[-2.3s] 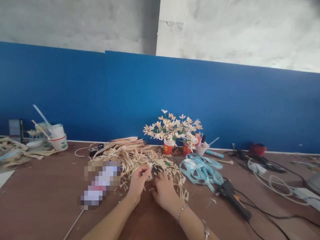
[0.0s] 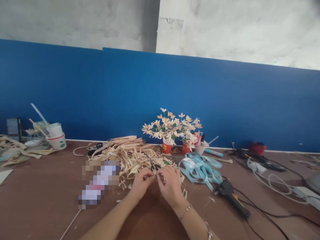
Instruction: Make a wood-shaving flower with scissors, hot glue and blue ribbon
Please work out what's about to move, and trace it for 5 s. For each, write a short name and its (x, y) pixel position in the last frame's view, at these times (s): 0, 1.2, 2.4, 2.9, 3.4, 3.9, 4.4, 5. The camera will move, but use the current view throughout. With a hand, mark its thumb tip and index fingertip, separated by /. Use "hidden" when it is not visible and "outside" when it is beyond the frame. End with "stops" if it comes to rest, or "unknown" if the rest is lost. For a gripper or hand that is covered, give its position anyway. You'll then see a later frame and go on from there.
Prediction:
small wood-shaving flower: (155, 172) (156, 172) (155, 175) (155, 176) (156, 176) (155, 176) (158, 173) (176, 161)
left hand: (155, 176)/(154, 180) (155, 177)/(154, 176) (152, 176)/(154, 178) (151, 177)/(155, 179) (152, 177)/(155, 181) (152, 177)/(154, 181) (153, 175)/(154, 173) (153, 173)/(154, 176)
right hand: (159, 174)/(157, 176) (161, 174)/(156, 174) (160, 176)/(161, 181) (161, 175)/(161, 180) (161, 176)/(161, 180) (161, 175)/(161, 180) (163, 172)/(163, 176) (180, 162)/(179, 165)

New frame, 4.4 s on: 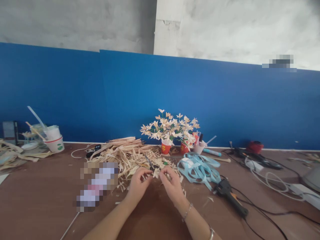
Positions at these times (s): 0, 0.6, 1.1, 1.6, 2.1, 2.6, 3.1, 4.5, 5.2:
small wood-shaving flower: (157, 173) (175, 162) hidden hidden hidden hidden hidden hidden hidden
left hand: (152, 176)/(153, 174) (151, 174)/(152, 177) (148, 171)/(149, 184) (144, 170)/(140, 181) (138, 168)/(138, 180) (140, 169)/(142, 173) (144, 172)/(143, 175) (143, 170)/(144, 180) (143, 170)/(146, 177)
right hand: (162, 172)/(162, 177) (179, 163)/(178, 165) (184, 161)/(182, 158) (188, 161)/(186, 161) (159, 182)/(158, 188) (155, 189)/(155, 194) (152, 191)/(151, 196) (182, 178)/(177, 175) (171, 170)/(168, 173)

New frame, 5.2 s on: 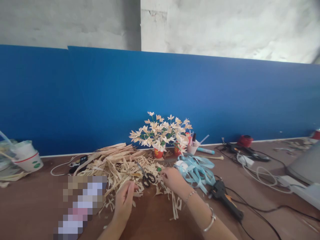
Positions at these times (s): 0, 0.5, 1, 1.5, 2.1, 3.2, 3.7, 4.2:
small wood-shaving flower: hidden (163, 173) (157, 175) (150, 178) stops
left hand: (134, 184)/(138, 190) (145, 185)/(148, 182) (155, 181)/(155, 182) (148, 173)/(150, 173) (149, 175)/(150, 174) (149, 175)/(150, 174) (150, 176)/(151, 176) (151, 177)/(152, 179)
right hand: (165, 176)/(162, 179) (166, 173)/(165, 177) (161, 176)/(160, 174) (153, 184)/(148, 185) (153, 185)/(148, 190) stops

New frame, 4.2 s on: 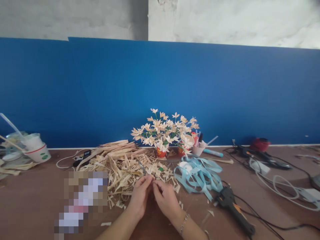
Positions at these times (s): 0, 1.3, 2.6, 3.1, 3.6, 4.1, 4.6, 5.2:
small wood-shaving flower: (153, 179) (151, 179) (152, 177) (154, 178) (156, 179) (157, 179) (153, 175) (163, 178)
left hand: (152, 177)/(153, 179) (150, 179)/(152, 180) (152, 177)/(151, 178) (153, 178)/(154, 181) (156, 179)/(157, 183) (159, 181)/(156, 187) (153, 175)/(153, 177) (155, 180)/(154, 180)
right hand: (154, 184)/(150, 190) (154, 184)/(150, 190) (154, 185)/(150, 185) (154, 185)/(149, 187) (158, 177)/(156, 178) (157, 178)/(158, 182) (169, 167)/(167, 163) (165, 200)/(158, 178)

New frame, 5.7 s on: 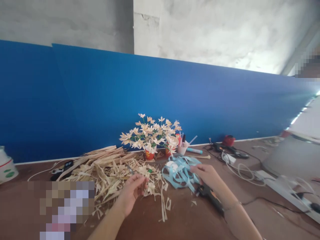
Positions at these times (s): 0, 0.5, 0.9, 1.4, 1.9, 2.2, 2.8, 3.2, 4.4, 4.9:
small wood-shaving flower: (148, 179) (152, 187) stops
black hot glue gun: (210, 196) (208, 192) (216, 181) (180, 190) (163, 194) (163, 195) (162, 195) (163, 193) (209, 190) (205, 187)
left hand: (144, 178)/(143, 181) (152, 184)/(150, 188) stops
right hand: (192, 168)/(191, 172) (215, 201)/(212, 193) (214, 186)/(215, 184) (177, 194)/(179, 194) (166, 199)/(166, 200) (166, 199)/(166, 201) (167, 201)/(165, 202) (167, 199)/(165, 200) (212, 198)/(212, 193) (199, 185)/(196, 190)

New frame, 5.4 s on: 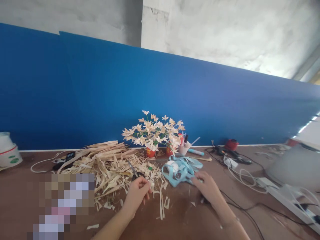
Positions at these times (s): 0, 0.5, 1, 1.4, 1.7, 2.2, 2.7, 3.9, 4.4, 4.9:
small wood-shaving flower: (151, 184) (152, 184) (152, 184) (152, 184) (152, 184) (152, 183) (153, 180) (157, 184) (159, 182) (158, 180)
left hand: (151, 183)/(149, 186) (151, 181)/(149, 185) (151, 184)/(150, 186) (153, 184)/(150, 188) (153, 184)/(151, 187) (152, 182)/(150, 186) (154, 183)/(152, 190) (151, 189)/(149, 190) (155, 184)/(154, 181) (153, 184)/(155, 179)
right hand: (193, 178)/(196, 184) (166, 178)/(167, 179) (154, 180)/(158, 185) (153, 180)/(158, 184) (153, 180)/(158, 183) (155, 180)/(153, 183) (154, 180)/(152, 184) (159, 187)/(154, 178) (158, 183)/(159, 179) (156, 183)/(157, 180)

